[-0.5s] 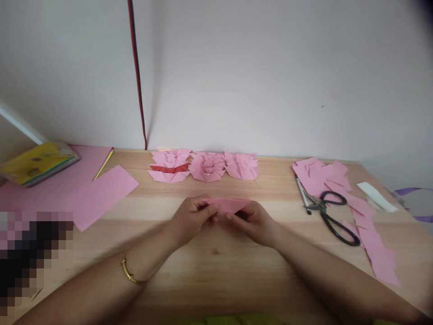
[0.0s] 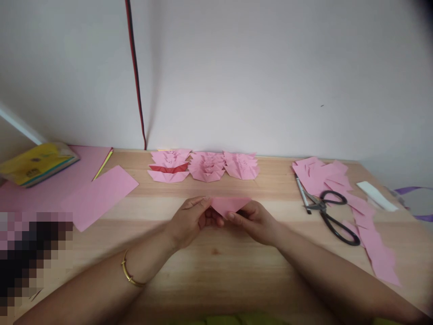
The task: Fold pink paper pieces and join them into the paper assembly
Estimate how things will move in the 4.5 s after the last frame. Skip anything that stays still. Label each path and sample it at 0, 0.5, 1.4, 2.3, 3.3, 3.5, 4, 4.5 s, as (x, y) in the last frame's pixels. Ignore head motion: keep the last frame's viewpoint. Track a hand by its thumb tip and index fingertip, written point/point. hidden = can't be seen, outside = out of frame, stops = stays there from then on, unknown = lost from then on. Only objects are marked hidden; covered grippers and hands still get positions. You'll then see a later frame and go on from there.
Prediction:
left hand: (212, 198)/(224, 209) (213, 197)/(218, 210) (225, 231)/(229, 216) (224, 232)/(228, 222) stops
right hand: (230, 215)/(223, 224) (235, 207)/(234, 212) (235, 205)/(237, 200) (238, 205)/(242, 202) (245, 196)/(251, 196) (236, 208)/(240, 204) stops

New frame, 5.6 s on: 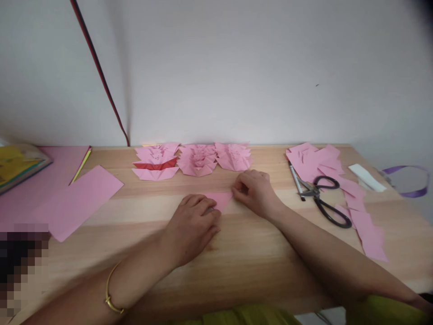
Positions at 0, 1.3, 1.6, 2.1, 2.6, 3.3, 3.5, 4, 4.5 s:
left hand: (217, 227)/(221, 217) (213, 211)/(213, 194) (208, 207)/(208, 193) (193, 197)/(198, 193) (211, 208)/(210, 194) (199, 197)/(199, 194) (211, 209)/(210, 201) (189, 192)/(190, 193) (207, 205)/(206, 202)
right hand: (235, 191)/(238, 193) (221, 212)/(222, 207) stops

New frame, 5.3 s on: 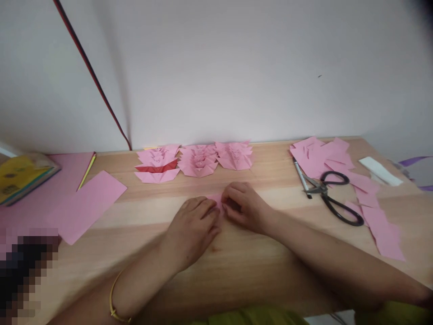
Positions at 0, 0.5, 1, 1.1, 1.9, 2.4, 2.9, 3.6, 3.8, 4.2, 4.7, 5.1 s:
pink folded paper triangle: (217, 199) (220, 203) (222, 210) (223, 212) (223, 214) (227, 221) stops
left hand: (218, 227)/(222, 214) (221, 235)/(218, 215) (230, 245)/(222, 219) (232, 247)/(223, 218) (235, 252)/(226, 228) (236, 252)/(226, 232) (236, 252)/(226, 232) (235, 252)/(225, 231) (236, 252)/(225, 234) (226, 226)/(219, 217) (218, 228)/(217, 221) (213, 228)/(214, 228)
right hand: (226, 207)/(224, 205) (229, 198)/(223, 195) (232, 189)/(228, 187) (231, 191)/(229, 191) (222, 211)/(230, 208) (224, 204)/(232, 203) (225, 202)/(232, 200) (225, 202)/(231, 202) (228, 195)/(233, 196) (222, 204)/(228, 204) stops

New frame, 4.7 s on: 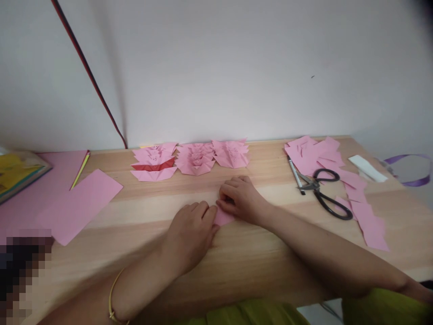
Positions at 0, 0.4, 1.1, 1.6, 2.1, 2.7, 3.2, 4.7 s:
left hand: (215, 225)/(214, 219) (210, 225)/(212, 225) (203, 231)/(209, 234) (207, 230)/(215, 220) (206, 231)/(209, 233) (205, 232)/(208, 236) (204, 233)/(207, 238) (218, 226)/(210, 227)
right hand: (220, 202)/(225, 201) (220, 202)/(225, 201) (219, 202)/(226, 202) (220, 202)/(226, 201) (220, 202)/(226, 201) (220, 202)/(226, 201) (220, 202)/(226, 202) (219, 214)/(223, 201)

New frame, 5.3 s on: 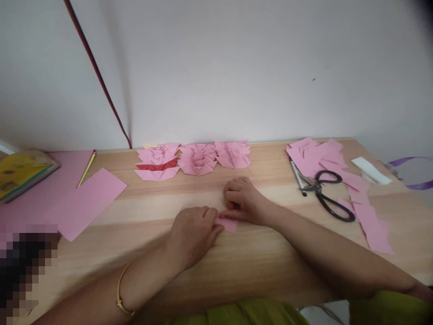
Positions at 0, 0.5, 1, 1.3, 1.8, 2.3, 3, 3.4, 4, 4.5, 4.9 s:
pink folded paper triangle: (226, 222) (225, 217) (226, 217) (226, 217) (226, 219) (226, 219) (226, 218) (224, 216) (226, 221) (218, 234) (221, 195)
left hand: (219, 226)/(214, 222) (220, 226)/(210, 224) (219, 226)/(210, 223) (218, 225)/(211, 223) (219, 225)/(212, 224) (219, 225)/(212, 223) (218, 224)/(211, 223) (219, 224)/(212, 221) (217, 223)/(214, 221) (217, 218)/(225, 218) (213, 213)/(221, 197)
right hand: (221, 215)/(233, 209) (220, 221)/(230, 208) (222, 217)/(236, 205) (224, 217)/(237, 209) (225, 216)/(235, 208) (225, 215)/(236, 211) (229, 209)/(239, 209) (227, 207)/(234, 208) (223, 231)/(231, 227) (222, 224)/(215, 196) (230, 191)/(227, 182)

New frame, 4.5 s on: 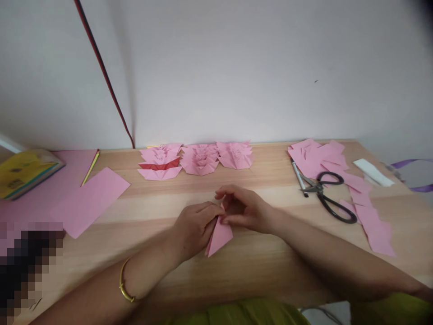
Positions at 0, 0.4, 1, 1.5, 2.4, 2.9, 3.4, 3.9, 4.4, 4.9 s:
pink folded paper triangle: (220, 233) (223, 195) (218, 194) (218, 190) (219, 193) stops
left hand: (219, 217)/(227, 218) (215, 212)/(224, 197) (225, 227)/(227, 206) (227, 231)/(224, 202) (226, 231)/(226, 206) stops
right hand: (224, 223)/(218, 195) (232, 191)/(229, 182) (231, 192)/(227, 190) (231, 190)/(230, 190) (231, 191)/(233, 191) (233, 189)/(236, 189) (235, 186)/(238, 188) (232, 191)/(235, 193) (229, 194)/(233, 196) (230, 194)/(233, 195)

